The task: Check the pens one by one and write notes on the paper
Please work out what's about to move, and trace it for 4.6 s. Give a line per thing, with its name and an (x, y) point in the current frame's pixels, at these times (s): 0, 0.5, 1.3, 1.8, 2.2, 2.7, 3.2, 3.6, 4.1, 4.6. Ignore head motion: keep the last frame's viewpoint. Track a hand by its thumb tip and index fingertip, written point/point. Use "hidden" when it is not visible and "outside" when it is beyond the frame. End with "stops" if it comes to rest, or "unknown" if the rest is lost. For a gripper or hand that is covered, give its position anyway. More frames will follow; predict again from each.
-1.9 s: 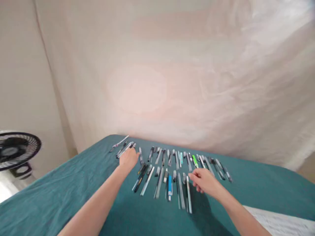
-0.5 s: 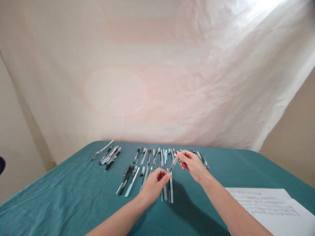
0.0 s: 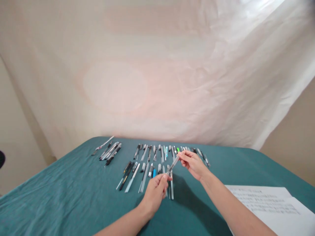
clear pen barrel: (171, 168) (170, 170) (168, 171) stops
frosted pen grip section: (177, 159) (176, 161) (174, 160) (174, 160) (174, 160) (174, 159) (175, 160) (181, 151) (178, 169) (176, 173)
right hand: (179, 154)/(180, 158) (178, 153)/(178, 158) (177, 156)/(174, 155) (176, 157)/(174, 155) (175, 157)/(176, 158) (176, 156)/(173, 152) (177, 155)/(175, 154) (186, 148)/(184, 146) (176, 163)/(179, 161) (174, 165)/(176, 166)

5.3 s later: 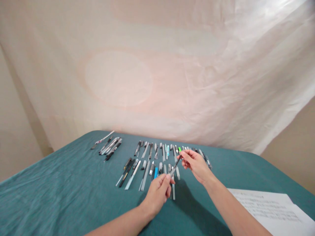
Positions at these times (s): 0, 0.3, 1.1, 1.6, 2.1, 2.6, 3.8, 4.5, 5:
clear pen barrel: (172, 172) (174, 173) (170, 172) (170, 173) (170, 172) (168, 171) (186, 175) (184, 183) (183, 182)
pen ink refill: (178, 161) (186, 156) (179, 158) (177, 163) (175, 171) (186, 184) (181, 182) stops
left hand: (171, 175)/(174, 184) (172, 177)/(175, 185) (174, 179)/(174, 187) (174, 178)/(174, 187) (174, 178)/(174, 187) (171, 174)/(175, 180) (170, 174)/(177, 182) (149, 149)/(150, 150) (117, 148)/(114, 144)
right hand: (182, 152)/(181, 156) (195, 145)/(194, 147) (181, 156)/(181, 159) (178, 169)/(182, 175) (177, 168)/(175, 170) (181, 172)/(183, 173) (183, 163)/(186, 168) (180, 172)/(186, 178) (182, 169)/(185, 174)

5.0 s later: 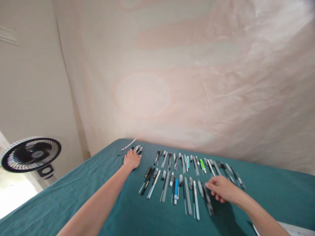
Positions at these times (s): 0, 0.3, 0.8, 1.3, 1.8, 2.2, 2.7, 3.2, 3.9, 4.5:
black pen barrel: (139, 152) (139, 152) (142, 158) (145, 159) (220, 181) (217, 181) (206, 182) stops
small pen tip cone: hidden hidden hidden hidden (208, 166) (211, 168) (208, 170) (209, 172) stops
left hand: (140, 154)/(138, 151) (139, 155)/(137, 151) (141, 161)/(140, 156) (144, 160)/(141, 160) (205, 175)/(204, 184) (206, 185)/(201, 188) (201, 185)/(203, 193) (201, 188)/(204, 196) stops
right hand: (206, 184)/(211, 191) (206, 183)/(210, 190) (206, 184)/(209, 190) (208, 183)/(210, 188) (213, 165)/(210, 171) (212, 166)/(212, 172) (209, 166)/(207, 173) (210, 170)/(204, 172) (207, 170)/(209, 177) (207, 172)/(208, 176)

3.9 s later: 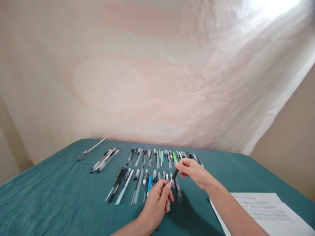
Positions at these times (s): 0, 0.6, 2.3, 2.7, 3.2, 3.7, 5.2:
black pen barrel: (172, 180) (171, 180) (165, 177) stops
small pen tip cone: (178, 168) (177, 167) (174, 176) (171, 179) (169, 180) (179, 174) (179, 175)
left hand: (170, 184)/(172, 191) (170, 183)/(172, 190) (171, 181)/(169, 180) (173, 184)/(172, 185) (172, 183)/(171, 187) (172, 183)/(171, 190) (171, 182)/(171, 191)
right hand: (176, 164)/(178, 171) (176, 166)/(178, 170) (175, 175)/(175, 172) (172, 181)/(174, 178) (171, 179)/(173, 179) (179, 176)/(179, 175) (180, 179)/(181, 177)

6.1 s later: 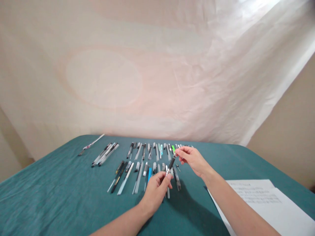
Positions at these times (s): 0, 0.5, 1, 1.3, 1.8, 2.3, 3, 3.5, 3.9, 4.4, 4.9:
black pen barrel: (168, 170) (171, 173) (170, 172) (168, 169) (189, 171) (189, 182) (188, 185) stops
dark pen ink refill: (175, 155) (189, 167) (185, 179) (184, 181) (184, 181) (184, 181) (184, 181) (184, 181) (184, 181) hidden hidden
translucent gray pen: (109, 155) (109, 155) (109, 155) (109, 155) (109, 155) (109, 155) (109, 155) (111, 153) (126, 141) (181, 170) (170, 185)
small translucent pen end cap: hidden hidden hidden hidden hidden hidden hidden (120, 146) (132, 130) (183, 155) (173, 159)
left hand: (171, 175)/(173, 182) (173, 178)/(174, 188) (171, 176)/(175, 181) (168, 174)/(174, 181) (164, 172)/(172, 174) (157, 158)/(163, 161) (108, 155)/(106, 153) (111, 155)/(110, 153) (127, 143)/(128, 143) (182, 170)/(181, 170) (174, 161)/(176, 168)
right hand: (177, 150)/(176, 154) (187, 152)/(190, 156) (177, 164)/(182, 169) (174, 162)/(174, 166) (181, 156)/(181, 158) (182, 169)/(182, 164) (183, 169)/(181, 167) (183, 169)/(182, 166) (181, 170)/(180, 166) (181, 148)/(183, 156) (172, 157)/(172, 167)

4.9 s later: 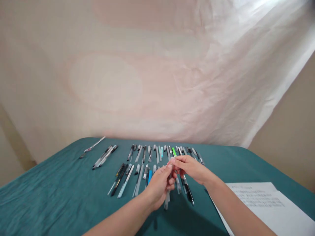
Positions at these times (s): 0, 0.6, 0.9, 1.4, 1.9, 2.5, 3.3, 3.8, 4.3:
translucent gray pen: (169, 188) (167, 188) (170, 197) (174, 196) (174, 192) (162, 162) (160, 159) stops
small translucent pen end cap: (173, 162) (171, 163) (186, 156) (184, 167) (186, 169) hidden hidden hidden hidden
left hand: (174, 164)/(176, 171) (172, 166)/(176, 173) (173, 172)/(179, 176) (176, 176)/(182, 176) (175, 174)/(180, 173) (153, 154)/(153, 153) (153, 153)/(152, 156) stops
right hand: (171, 160)/(171, 170) (171, 160)/(172, 166) (185, 154)/(186, 158) (185, 169)/(185, 168) (187, 169)/(185, 167) (171, 167)/(172, 179) (173, 158)/(173, 170) (171, 162)/(173, 168) (172, 159)/(172, 167)

